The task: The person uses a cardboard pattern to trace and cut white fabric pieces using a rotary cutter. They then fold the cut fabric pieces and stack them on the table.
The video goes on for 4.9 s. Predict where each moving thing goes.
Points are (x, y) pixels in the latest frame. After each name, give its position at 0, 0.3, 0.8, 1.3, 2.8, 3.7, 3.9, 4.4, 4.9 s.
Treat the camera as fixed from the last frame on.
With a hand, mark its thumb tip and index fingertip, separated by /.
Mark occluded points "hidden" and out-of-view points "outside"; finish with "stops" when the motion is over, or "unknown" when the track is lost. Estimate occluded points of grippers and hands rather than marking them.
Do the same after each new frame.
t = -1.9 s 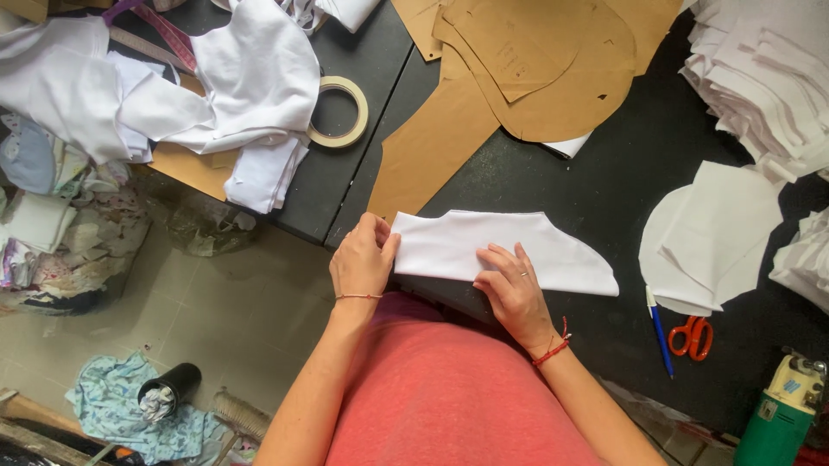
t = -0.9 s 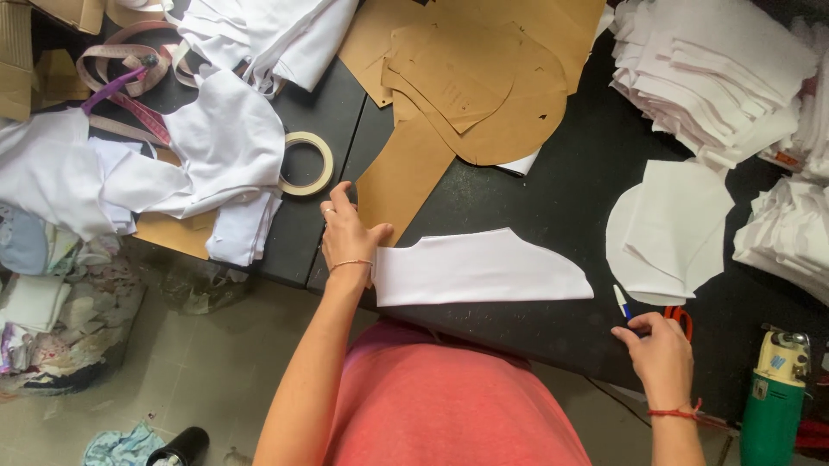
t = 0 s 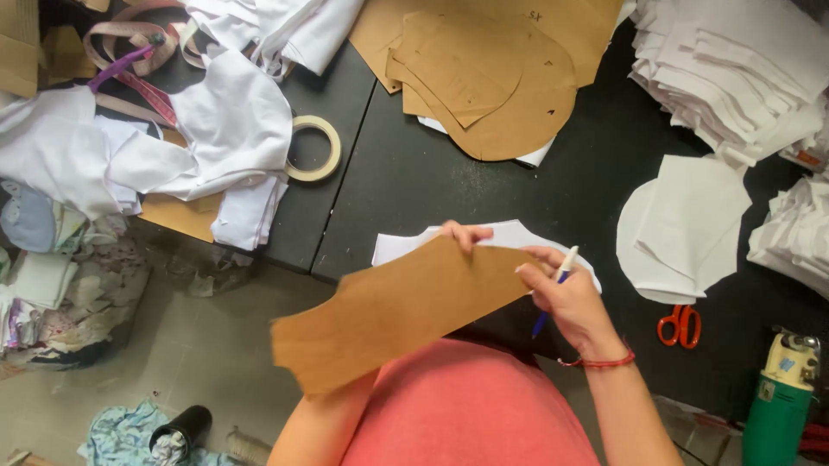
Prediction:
long brown cardboard pattern: (408, 308) (480, 259) (471, 263) (475, 260) (477, 263) (477, 263) (477, 263) (477, 263) (503, 104)
blue pen with white cap: (554, 291) (607, 288) (593, 286) (598, 282) (626, 298) (495, 227) (504, 230) (599, 243) (640, 283)
left hand: (413, 227)/(426, 211) (359, 240)/(385, 238) (379, 277)/(373, 250) (443, 284)/(449, 272) (555, 285)/(562, 278) (456, 270)/(463, 253) (455, 281)/(462, 254) (458, 297)/(466, 260) (420, 147)/(434, 131)
right hand: (519, 268)/(521, 246) (573, 273)/(587, 261) (565, 279)/(575, 265) (564, 275)/(578, 264) (606, 284)/(611, 279) (474, 228)/(475, 222) (482, 231)/(485, 225) (586, 239)/(576, 250) (752, 403)/(820, 415)

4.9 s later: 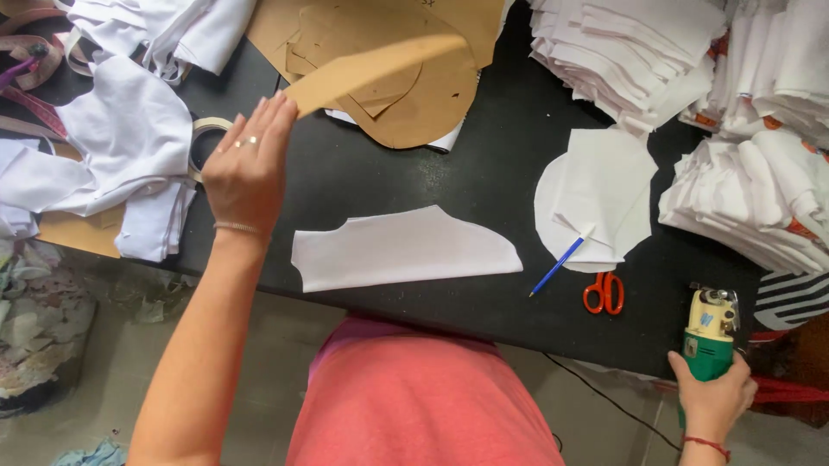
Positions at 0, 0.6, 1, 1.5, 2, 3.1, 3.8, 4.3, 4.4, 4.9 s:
long brown cardboard pattern: (363, 71) (294, 93) stops
green electric rotary cutter: (709, 349) (571, 356) (536, 324) (536, 309) (542, 272) (496, 219) (467, 186) (436, 173) (432, 173) (404, 182)
left hand: (276, 120)/(289, 103) (482, 288)/(491, 264) (475, 285)/(487, 266) (475, 283)/(483, 267) (475, 281)/(485, 263) (473, 280)/(481, 263) (406, 255)/(412, 247) (389, 245)/(390, 233) stops
right hand: (675, 355)/(735, 358) (552, 362)/(559, 347) (514, 329)/(535, 326) (515, 313)/(534, 303) (521, 293)/(544, 264) (495, 254)/(505, 216) (496, 212)/(485, 184) (476, 192)/(457, 168) (471, 192)/(457, 169) (441, 206)/(426, 174)

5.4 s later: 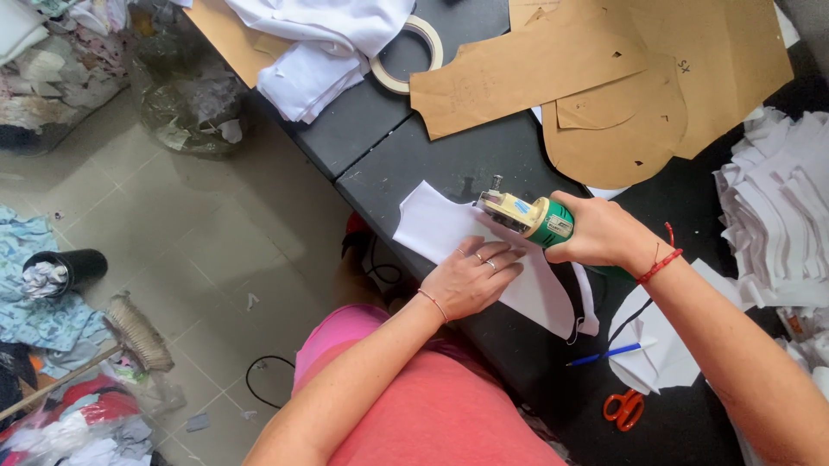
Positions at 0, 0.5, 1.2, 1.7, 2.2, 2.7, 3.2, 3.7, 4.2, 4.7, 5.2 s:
folded white fabric piece: (466, 229) (466, 229) (466, 229) (466, 229) (466, 229) (466, 229) (466, 229) (466, 229) (490, 265) (496, 265) (420, 255)
green electric rotary cutter: (544, 220) (524, 208) outside outside outside stops
small stack of rounded white fabric cutouts: (661, 337) (661, 337) (661, 337) (661, 337) (661, 337) (661, 337) (661, 337) (668, 329) (707, 341) (720, 319) (585, 321)
curved white fabric offcut: (586, 300) (586, 300) (586, 300) (578, 273) (321, 222) hidden hidden hidden hidden hidden hidden
thin white fabric sliver: hidden hidden (517, 214) (517, 214) (517, 214) (376, 182) hidden hidden hidden hidden hidden
left hand: (512, 277)/(520, 268) (511, 279)/(524, 269) (572, 229)/(570, 216) (588, 330)/(589, 335) (308, 202)/(304, 190) (90, 110)/(44, 83) (262, 201)/(271, 192) (593, 264)/(604, 260) (459, 210)/(459, 191) (447, 204)/(443, 202) (395, 291)/(403, 303)
right hand: (546, 256)/(549, 219) (517, 245)/(529, 197) outside outside (555, 269)/(576, 251) (365, 197)/(376, 197) (314, 177)/(309, 171) (696, 377)/(710, 388) (751, 350)/(759, 354) (773, 315)/(802, 308) (633, 354)/(633, 306)

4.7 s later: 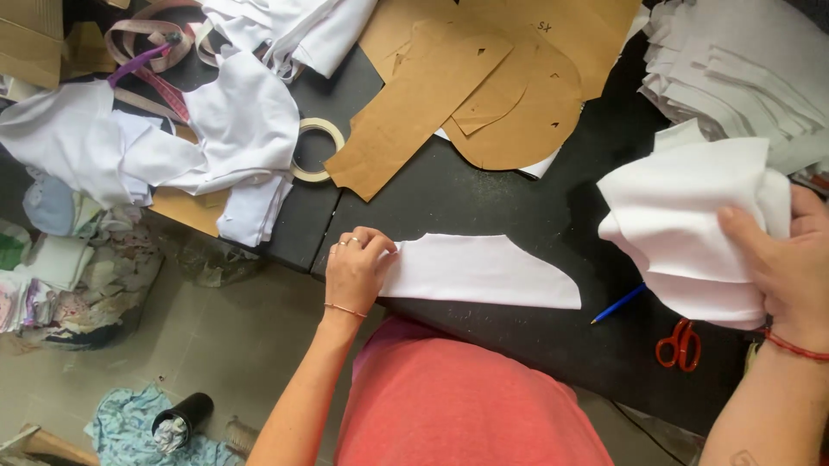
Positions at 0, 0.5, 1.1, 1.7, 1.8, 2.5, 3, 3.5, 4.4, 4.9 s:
folded white fabric piece: (477, 272) (408, 294) (395, 262) hidden hidden hidden hidden hidden hidden hidden
small stack of rounded white fabric cutouts: (693, 230) (523, 310) (479, 298) (535, 308) (523, 314) (612, 311) (749, 297) outside outside outside
left hand: (392, 251)/(385, 253) (384, 343)/(392, 350) (406, 315)/(375, 300) (552, 353)/(548, 321) (492, 307)/(476, 271) (615, 328)/(627, 308) (547, 296)/(550, 276) (578, 290)/(583, 275) (570, 298)/(575, 282) (570, 305)/(577, 289)
right hand: (724, 210)/(756, 188) (548, 328)/(532, 285) (505, 268)/(494, 240) (592, 289)/(556, 281) (562, 312)/(566, 295) (676, 312)/(666, 294) outside outside outside outside

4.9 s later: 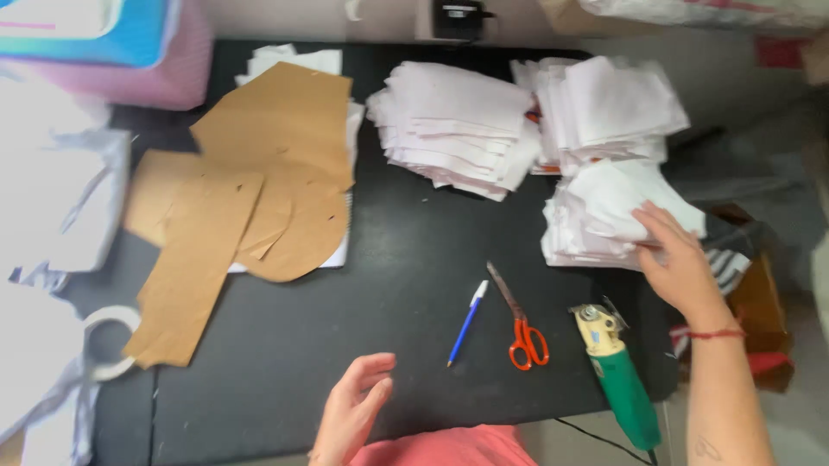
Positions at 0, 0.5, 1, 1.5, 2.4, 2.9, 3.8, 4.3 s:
long white fabric piece: (36, 349) (36, 349) (36, 349) (47, 339) outside (55, 340) outside (23, 374)
left hand: (389, 381)/(394, 360) (371, 417)/(382, 389) (219, 438)/(229, 412) (2, 420)/outside outside (26, 405)/(8, 390) outside outside

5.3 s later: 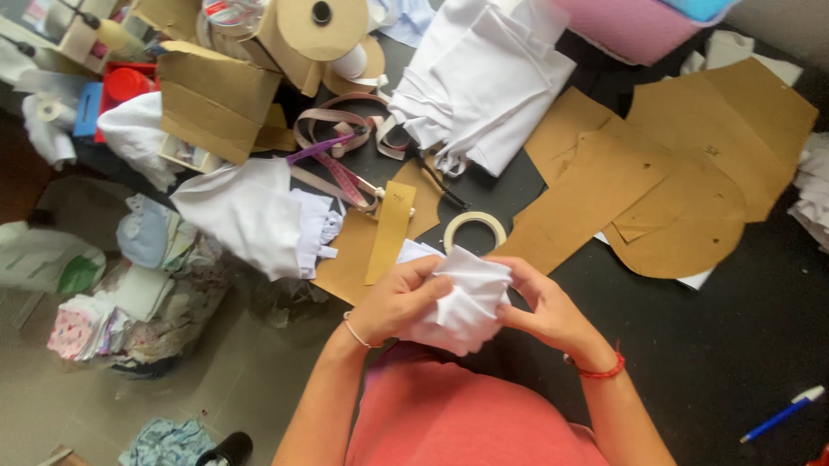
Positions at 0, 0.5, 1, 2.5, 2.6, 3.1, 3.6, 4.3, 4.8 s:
long white fabric piece: (464, 300) (522, 345) (546, 366) (628, 420) (599, 392) (583, 379) (583, 378) (606, 383) (597, 379)
small white fabric remnant: (454, 296) (467, 288) (368, 238) (350, 237) stops
left hand: (450, 274)/(459, 277) (447, 286)/(448, 306) (338, 228)/(338, 217) (498, 361)/(504, 353) (479, 346)/(491, 323) (475, 352)/(461, 339) (482, 363)/(468, 344) (498, 332)/(485, 327) (483, 320)/(466, 312)
right hand: (487, 315)/(485, 263) (569, 351)/(568, 329) (594, 382)/(582, 369) (754, 454)/(742, 443) (729, 425)/(722, 408) (715, 426)/(724, 417) (720, 428)/(725, 414) (750, 429)/(750, 426) (732, 431)/(730, 418)

